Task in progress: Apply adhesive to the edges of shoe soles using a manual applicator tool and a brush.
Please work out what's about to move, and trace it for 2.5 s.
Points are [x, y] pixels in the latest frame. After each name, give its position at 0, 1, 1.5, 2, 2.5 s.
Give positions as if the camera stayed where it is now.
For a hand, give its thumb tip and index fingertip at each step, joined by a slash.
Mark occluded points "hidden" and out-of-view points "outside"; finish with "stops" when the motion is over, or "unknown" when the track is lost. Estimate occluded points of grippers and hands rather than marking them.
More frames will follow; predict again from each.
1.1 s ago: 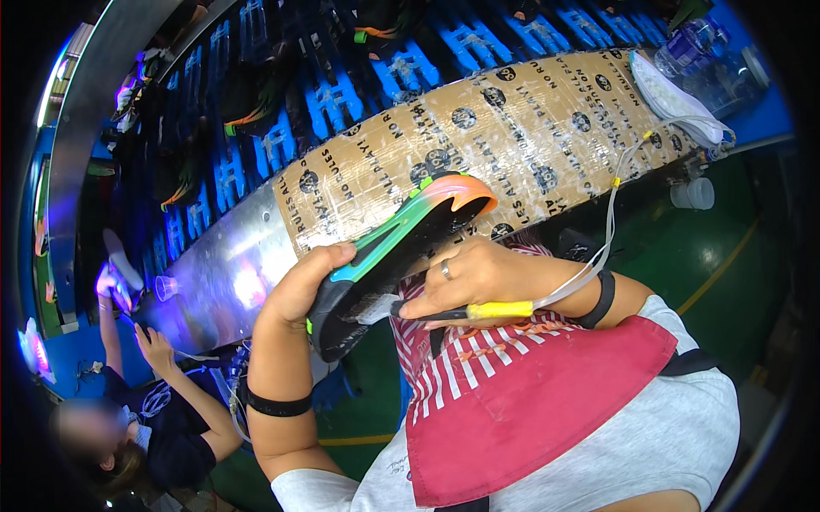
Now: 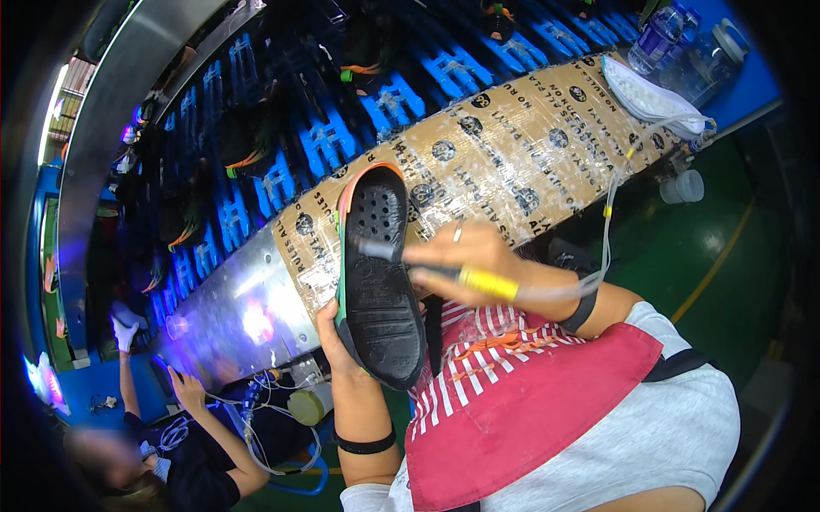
black shoe sole with orange and green trim: [378, 279] [229, 283] [48, 184] [73, 142] [73, 142]
yellow-handled adhesive brush with tube: [442, 269] [482, 222] [474, 203] [448, 184] [416, 155]
left hand: [334, 303]/[371, 273] [211, 392]/[185, 358] [30, 227]/[29, 242] [53, 247]/[47, 266] [64, 278]/[46, 295]
right hand: [421, 283]/[411, 264] [482, 232]/[464, 219] [473, 206]/[460, 201] [444, 186]/[438, 181] [412, 157]/[409, 153]

